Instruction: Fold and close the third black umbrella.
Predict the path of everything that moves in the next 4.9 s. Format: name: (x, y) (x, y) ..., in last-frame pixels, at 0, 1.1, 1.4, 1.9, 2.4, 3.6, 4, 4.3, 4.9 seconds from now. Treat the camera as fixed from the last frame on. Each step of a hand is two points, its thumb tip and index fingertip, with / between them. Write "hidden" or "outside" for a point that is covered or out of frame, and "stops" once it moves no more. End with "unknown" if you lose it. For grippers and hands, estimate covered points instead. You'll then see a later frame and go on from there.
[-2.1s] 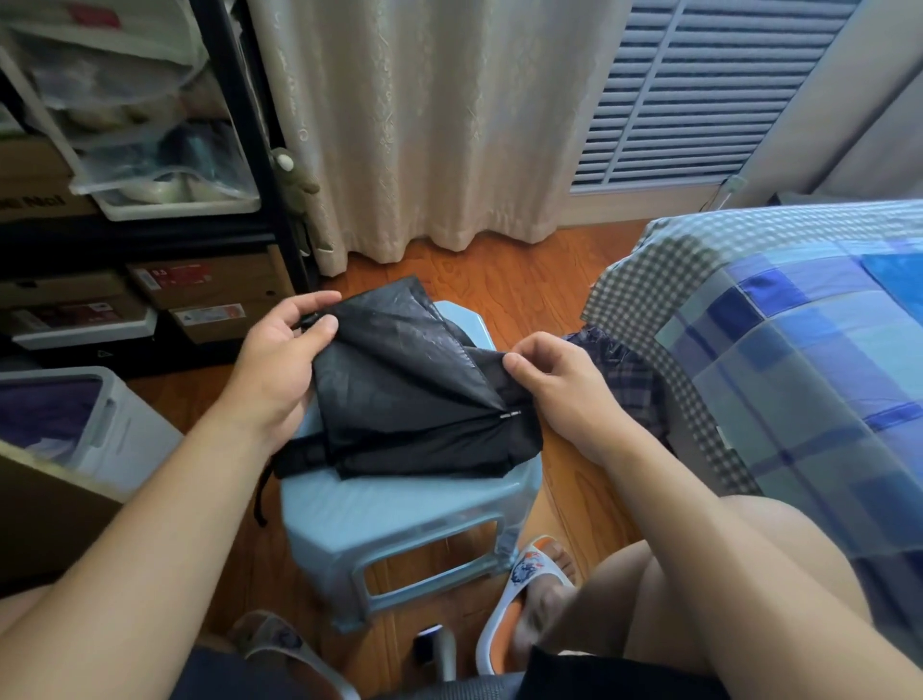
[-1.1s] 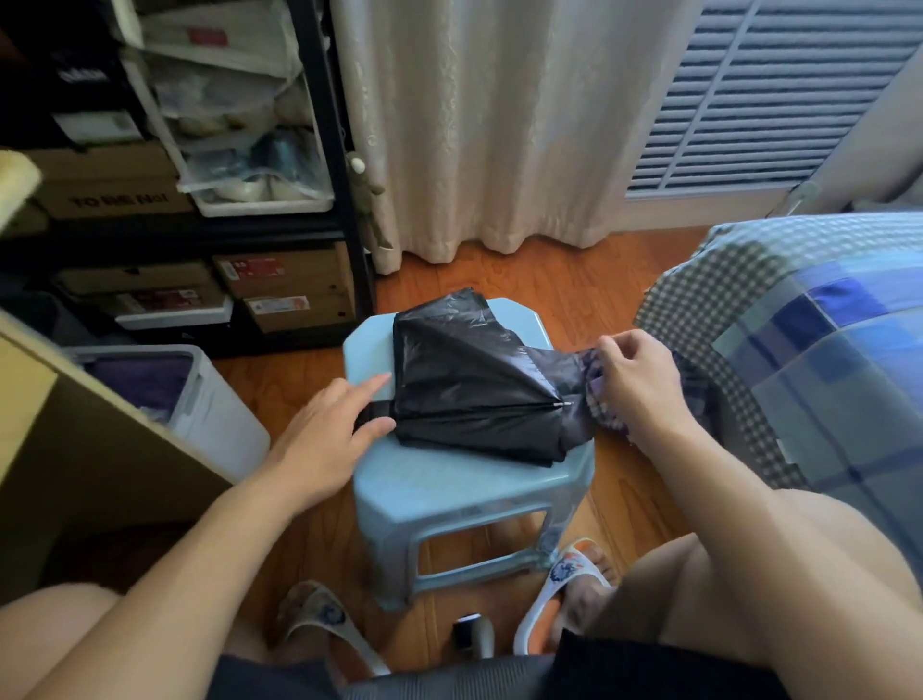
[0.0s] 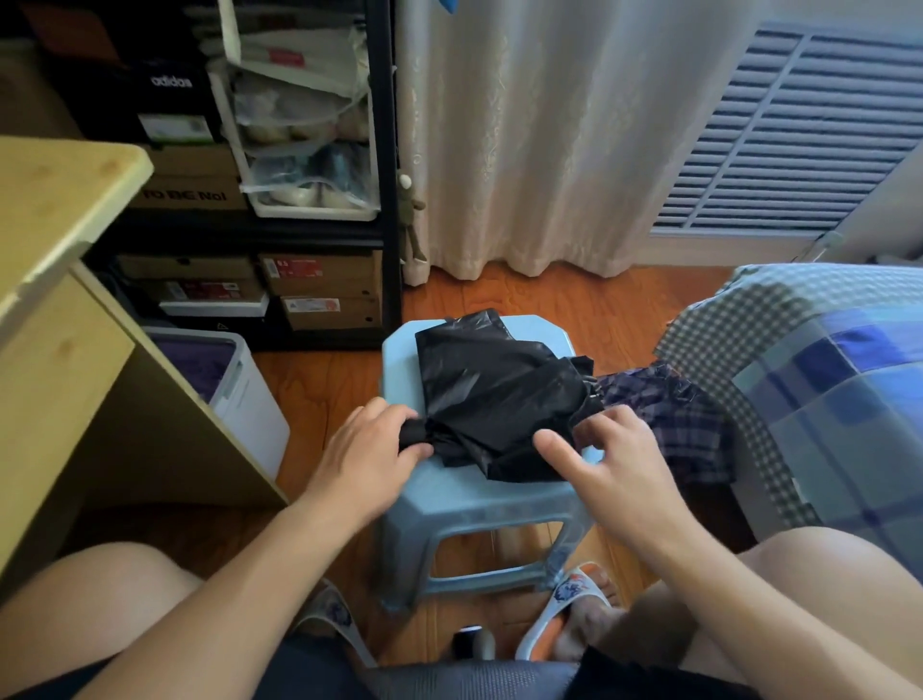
left hand: (427, 437)/(417, 414) (479, 400)/(475, 348) (474, 386)/(471, 343) (474, 380)/(455, 352) (472, 375)/(459, 343) (469, 388)/(441, 297) (436, 363)/(428, 336) (455, 352)/(456, 317) (419, 345)/(422, 344)
right hand: (536, 428)/(570, 458) (552, 293)/(541, 289) (557, 296)/(545, 291) (566, 302)/(555, 296) (561, 301)/(550, 295) (563, 299)/(552, 292) (570, 296)/(556, 290) (570, 302)/(557, 295) (583, 305)/(571, 299)

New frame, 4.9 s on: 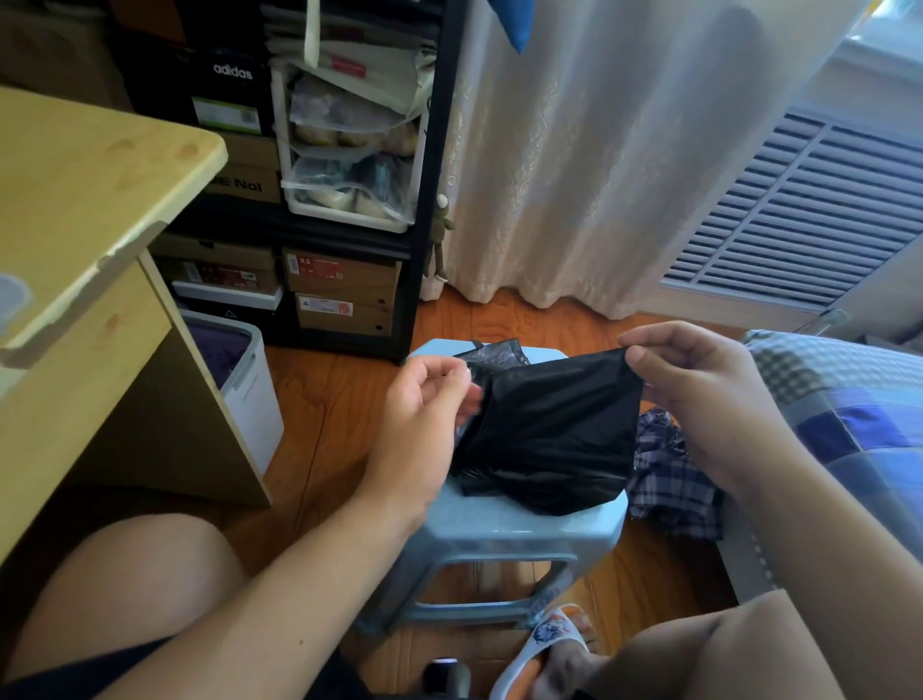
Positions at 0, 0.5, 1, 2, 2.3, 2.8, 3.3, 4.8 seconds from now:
left hand: (467, 368)/(469, 368) (486, 361)/(485, 337) (494, 371)/(479, 340) (514, 385)/(504, 330) (509, 401)/(518, 343) (503, 385)/(493, 345) (505, 381)/(504, 354) (483, 372)/(485, 358)
right hand: (631, 352)/(620, 344) (587, 364)/(582, 333) (587, 350)/(586, 354) (593, 357)/(592, 362) (587, 357)/(590, 359) (595, 360)/(597, 362) (590, 357)/(594, 358) (598, 371)/(605, 371)

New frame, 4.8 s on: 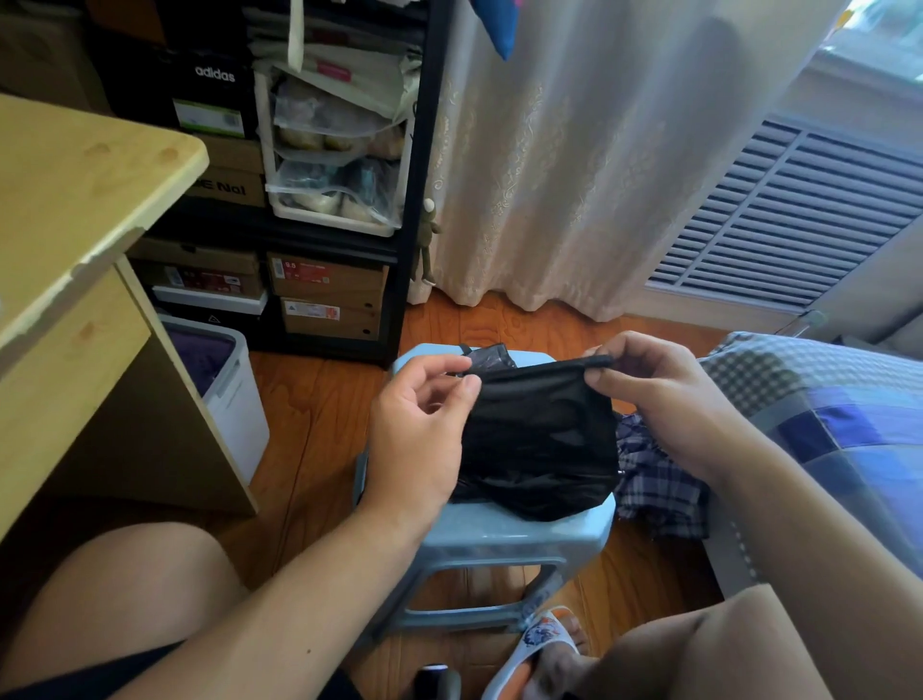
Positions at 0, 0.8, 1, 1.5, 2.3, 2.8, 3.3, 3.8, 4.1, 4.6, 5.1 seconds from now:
black folding umbrella: (534, 439) (540, 438) (547, 439) (541, 440) (538, 436) (528, 435) (516, 418) (511, 437) (519, 431) stops
left hand: (471, 377)/(473, 364) (487, 394)/(501, 353) (502, 403)/(513, 340) (500, 392)/(499, 325) (496, 390)/(496, 351) (462, 355)/(460, 324) (462, 331)/(458, 332) (429, 343)/(428, 332) (463, 417)/(467, 407) (467, 449)/(460, 429) (450, 442)/(453, 444)
right hand: (585, 376)/(591, 376) (585, 372)/(590, 372) (584, 370)/(589, 370) (590, 362)/(582, 363) (573, 367)/(568, 368) (574, 366)/(570, 366) (542, 370)/(537, 350) (545, 404)/(545, 389) (550, 390)/(561, 399) (582, 386)/(580, 374) (586, 433)/(593, 405)

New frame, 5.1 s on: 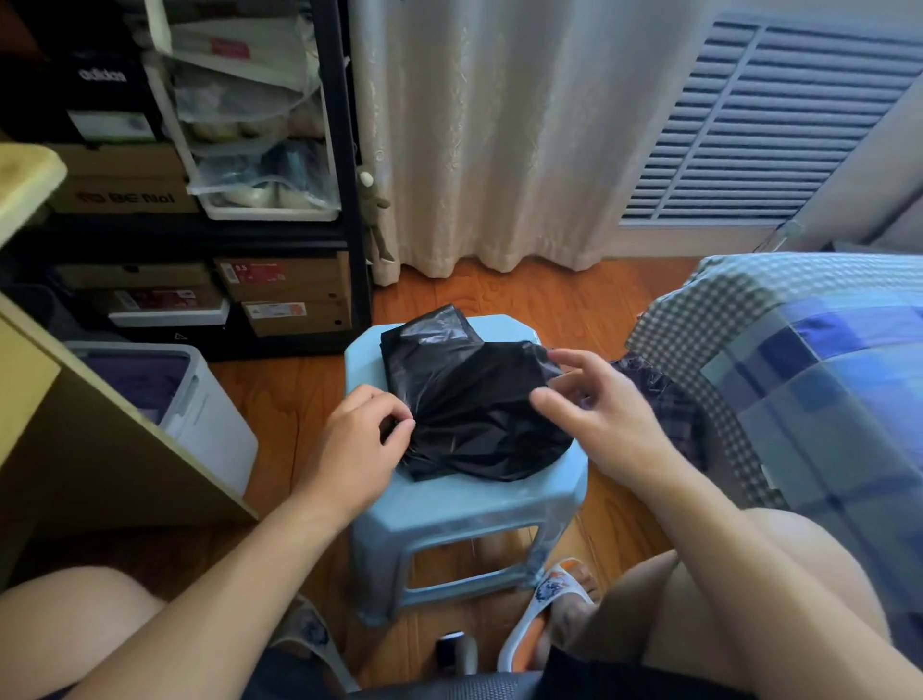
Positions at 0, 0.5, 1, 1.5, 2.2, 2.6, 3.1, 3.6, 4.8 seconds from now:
black folding umbrella: (473, 401) (470, 402) (473, 408) (473, 408) (474, 408) (471, 398) (474, 389) (482, 387) (485, 384)
left hand: (404, 423)/(406, 425) (398, 407)/(400, 414) (369, 452)/(382, 419) (362, 449)/(377, 412) (360, 447)/(378, 415) (384, 429)/(381, 410) (393, 414)/(381, 418) (417, 400)/(425, 391) (437, 371)/(406, 318)
right hand: (535, 392)/(542, 362) (543, 393)/(545, 362) (602, 388)/(590, 381) (567, 396)/(574, 402) (577, 356)/(578, 343) (552, 419)/(559, 431) (542, 341)/(539, 327) (521, 295)/(518, 273) (518, 304)/(515, 285)

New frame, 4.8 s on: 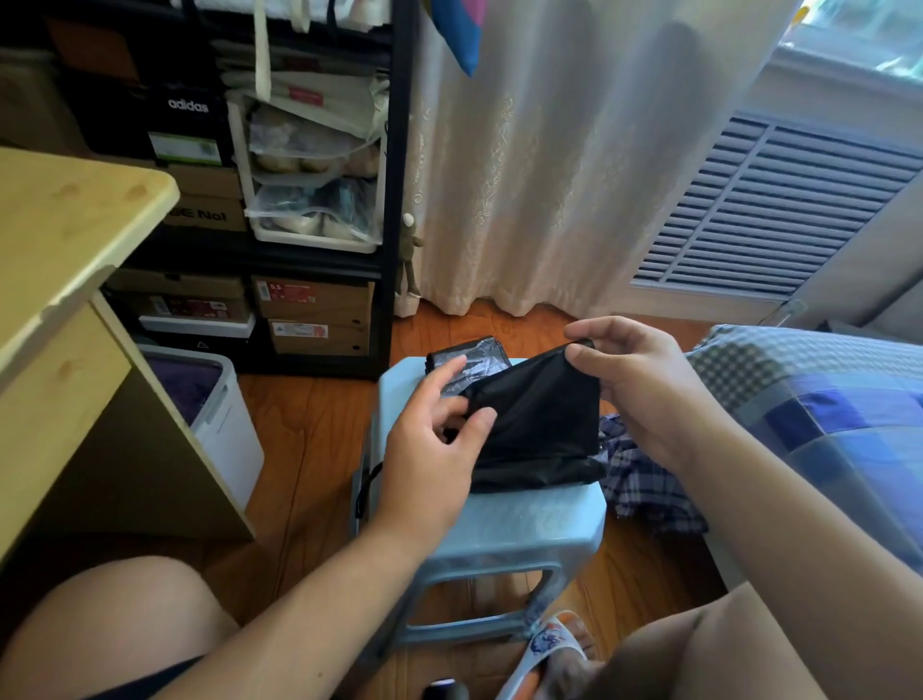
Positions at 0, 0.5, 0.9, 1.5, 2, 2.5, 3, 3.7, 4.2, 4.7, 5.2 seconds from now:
black folding umbrella: (531, 424) (526, 428) (525, 431) (513, 421) (521, 423) (521, 424) (508, 408) (505, 432) stops
left hand: (489, 407)/(465, 356) (468, 415)/(453, 365) (475, 406)/(462, 353) (443, 389)/(437, 365) (465, 390)/(454, 355) (457, 383)/(454, 348) (449, 354)/(448, 356) (423, 472)/(414, 441) (430, 476)/(431, 450) stops
right hand: (565, 354)/(564, 337) (575, 359)/(576, 345) (572, 365)/(571, 336) (559, 373)/(545, 355) (560, 373)/(545, 357) (561, 373)/(549, 359) (548, 315)/(543, 326) (590, 464)/(596, 458) (594, 464)/(607, 463) (604, 443)/(602, 422) (616, 421)/(603, 394)

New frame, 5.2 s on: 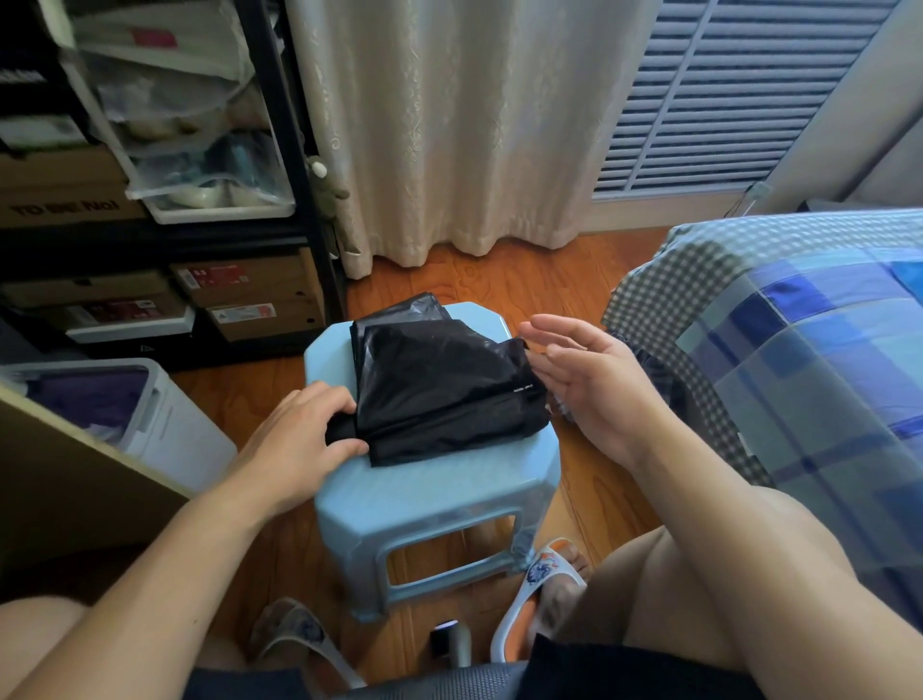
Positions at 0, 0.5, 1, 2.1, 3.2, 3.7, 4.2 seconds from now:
black folding umbrella: (441, 387) (438, 385) (441, 385) (438, 382) (438, 381) (436, 379) (411, 379)
left hand: (365, 444)/(352, 423) (367, 442)/(355, 421) (365, 441)/(353, 422) (365, 437)/(357, 418) (367, 440)/(357, 418) (351, 407)/(357, 409) (346, 407)/(356, 445)
right hand: (546, 355)/(530, 328) (522, 373)/(524, 371) (532, 355)/(530, 342) (516, 363)/(530, 358) (523, 316)/(520, 307) (548, 311)/(543, 334) (486, 390)/(498, 378)

